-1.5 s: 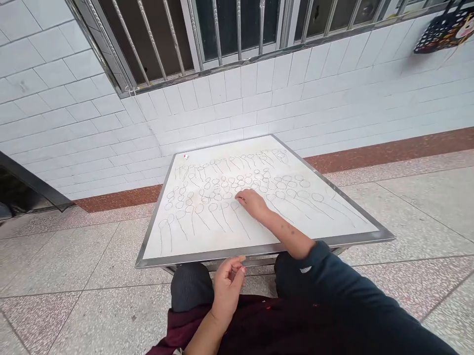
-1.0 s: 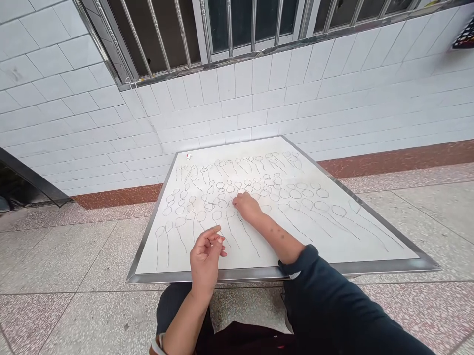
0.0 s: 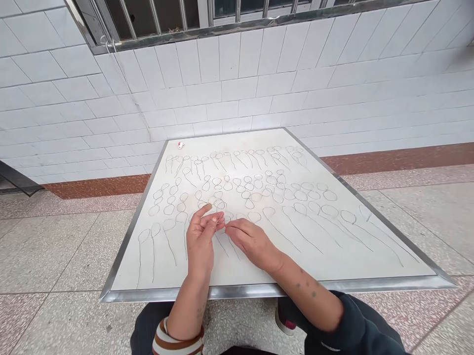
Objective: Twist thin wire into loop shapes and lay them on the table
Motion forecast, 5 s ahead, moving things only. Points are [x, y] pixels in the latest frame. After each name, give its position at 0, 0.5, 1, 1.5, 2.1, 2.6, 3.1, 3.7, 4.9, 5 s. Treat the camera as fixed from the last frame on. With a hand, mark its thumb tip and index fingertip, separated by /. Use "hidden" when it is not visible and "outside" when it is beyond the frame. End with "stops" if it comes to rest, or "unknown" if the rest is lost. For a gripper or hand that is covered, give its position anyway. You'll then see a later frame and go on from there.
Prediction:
thin dark wire loop: [224, 225] [229, 225] [237, 220] [233, 220] [232, 221] [234, 221] [226, 223] [225, 228] [228, 233] [228, 231]
left hand: [214, 215]/[210, 206] [223, 218]/[215, 208] [233, 222]/[221, 207] [228, 221]/[218, 208] [227, 221]/[218, 210] [232, 224]/[220, 211] [224, 223]/[214, 208] [220, 232]/[219, 216] [223, 234]/[227, 214] [222, 234]/[228, 213]
right hand: [234, 235]/[220, 233] [238, 233]/[231, 232] [241, 213]/[239, 219] [241, 214]/[235, 220] [239, 216]/[232, 210] [239, 219]/[232, 208] [239, 221]/[224, 213] [252, 223]/[233, 225] [240, 235]/[232, 237] [241, 233]/[231, 236]

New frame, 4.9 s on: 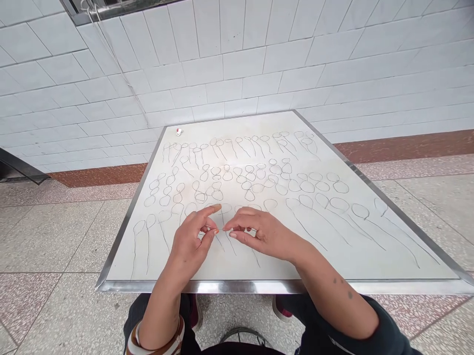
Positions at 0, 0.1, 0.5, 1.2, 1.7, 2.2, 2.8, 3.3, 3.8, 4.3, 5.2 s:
thin dark wire loop: [221, 229] [220, 228] [209, 215] [213, 219] [210, 221] [210, 223] [210, 224] [210, 225] [208, 225] [208, 226] [212, 222]
left hand: [215, 230]/[220, 208] [214, 230]/[221, 208] [201, 216]/[167, 193] [205, 215]/[199, 204] [204, 215]/[196, 202] [207, 218]/[196, 202] [210, 219]/[202, 204] [210, 221]/[202, 202] [208, 221]/[197, 201] [201, 220]/[190, 199] [203, 219]/[190, 195]
right hand: [234, 232]/[224, 233] [234, 230]/[223, 233] [228, 224]/[217, 223] [224, 225]/[216, 223] [220, 226]/[213, 226] [218, 228]/[212, 229] [216, 227]/[213, 229] [214, 228]/[211, 232] [216, 227]/[212, 233] [222, 229]/[217, 235] [225, 222]/[222, 228]

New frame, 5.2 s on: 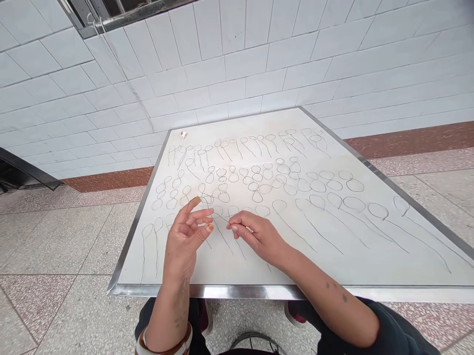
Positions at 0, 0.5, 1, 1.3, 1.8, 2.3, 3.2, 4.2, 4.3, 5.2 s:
thin dark wire loop: [220, 225] [218, 227] [218, 228] [213, 229] [207, 227] [207, 226] [219, 230] [218, 229] [218, 229] [235, 220]
left hand: [210, 223]/[196, 198] [213, 221]/[203, 205] [212, 221]/[202, 204] [208, 221]/[197, 203] [191, 219]/[178, 202] [203, 221]/[190, 202] [216, 225]/[204, 202] [213, 224]/[206, 205] [213, 225]/[205, 205] [213, 214]/[198, 194]
right hand: [233, 225]/[230, 232] [226, 234]/[217, 233] [228, 232]/[219, 234] [226, 234]/[215, 234] [231, 231]/[220, 232] [223, 236]/[214, 231] [225, 235]/[222, 242] [225, 234]/[220, 238] [227, 233]/[221, 237] [243, 227]/[239, 228]

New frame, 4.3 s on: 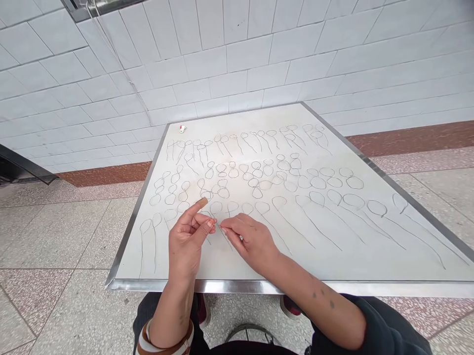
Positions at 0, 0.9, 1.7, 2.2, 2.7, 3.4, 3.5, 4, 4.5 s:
thin dark wire loop: [218, 225] [229, 214] [409, 225] [362, 236] [355, 235] [338, 230] stops
left hand: [213, 220]/[205, 200] [213, 209]/[198, 189] [256, 252]/[245, 231] [240, 287]/[228, 261] [225, 296]/[215, 267] [248, 292]/[247, 280] [249, 292]/[248, 280] [247, 291]/[249, 282] [230, 270]/[225, 253]
right hand: [227, 229]/[221, 232] [243, 223]/[239, 224] [437, 235]/[418, 233] [376, 244]/[363, 241] [370, 245]/[360, 245] [254, 200]/[250, 203] [239, 193]/[237, 195] [226, 194]/[229, 188] [240, 192]/[239, 194]

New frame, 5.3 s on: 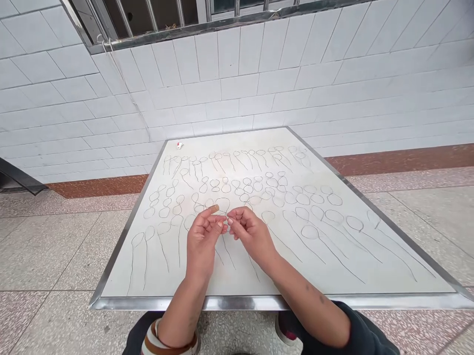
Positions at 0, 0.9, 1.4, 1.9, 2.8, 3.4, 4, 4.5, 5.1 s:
thin dark wire loop: [226, 221] [232, 224] [230, 223] [230, 225] [228, 220] [214, 218] [220, 220] [230, 220] [230, 223]
left hand: [221, 221]/[217, 208] [229, 220]/[224, 206] [228, 223]/[224, 209] [223, 234]/[225, 211] [220, 220]/[211, 206] [210, 219]/[203, 204] [218, 220]/[208, 206] [232, 226]/[220, 207] [231, 226]/[226, 211]
right hand: [230, 220]/[229, 219] [236, 220]/[234, 220] [236, 217]/[234, 220] [247, 220]/[234, 217] [237, 225]/[235, 223] [232, 235]/[224, 231] [229, 231]/[221, 228] [235, 221]/[231, 219] [234, 224]/[233, 223]

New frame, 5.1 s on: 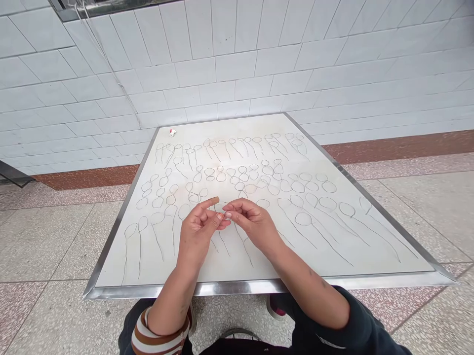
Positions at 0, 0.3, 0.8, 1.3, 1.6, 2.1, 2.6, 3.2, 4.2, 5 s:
thin dark wire loop: [223, 212] [221, 212] [217, 211] [214, 213] [217, 212] [216, 213] [216, 214] [217, 213] [207, 217] [218, 216]
left hand: [224, 214]/[219, 199] [223, 216]/[216, 196] [215, 212]/[204, 194] [213, 212]/[203, 196] [215, 212]/[207, 195] [216, 215]/[206, 196] [217, 214]/[208, 198] [216, 213]/[207, 195] [199, 209]/[189, 195] [213, 209]/[204, 191]
right hand: [227, 213]/[226, 211] [225, 214]/[229, 206] [224, 212]/[218, 222] [218, 221]/[216, 226] [220, 217]/[220, 227] [221, 219]/[219, 226] [219, 221]/[219, 227] [220, 221]/[220, 228] [217, 229]/[220, 235] [223, 220]/[222, 229]

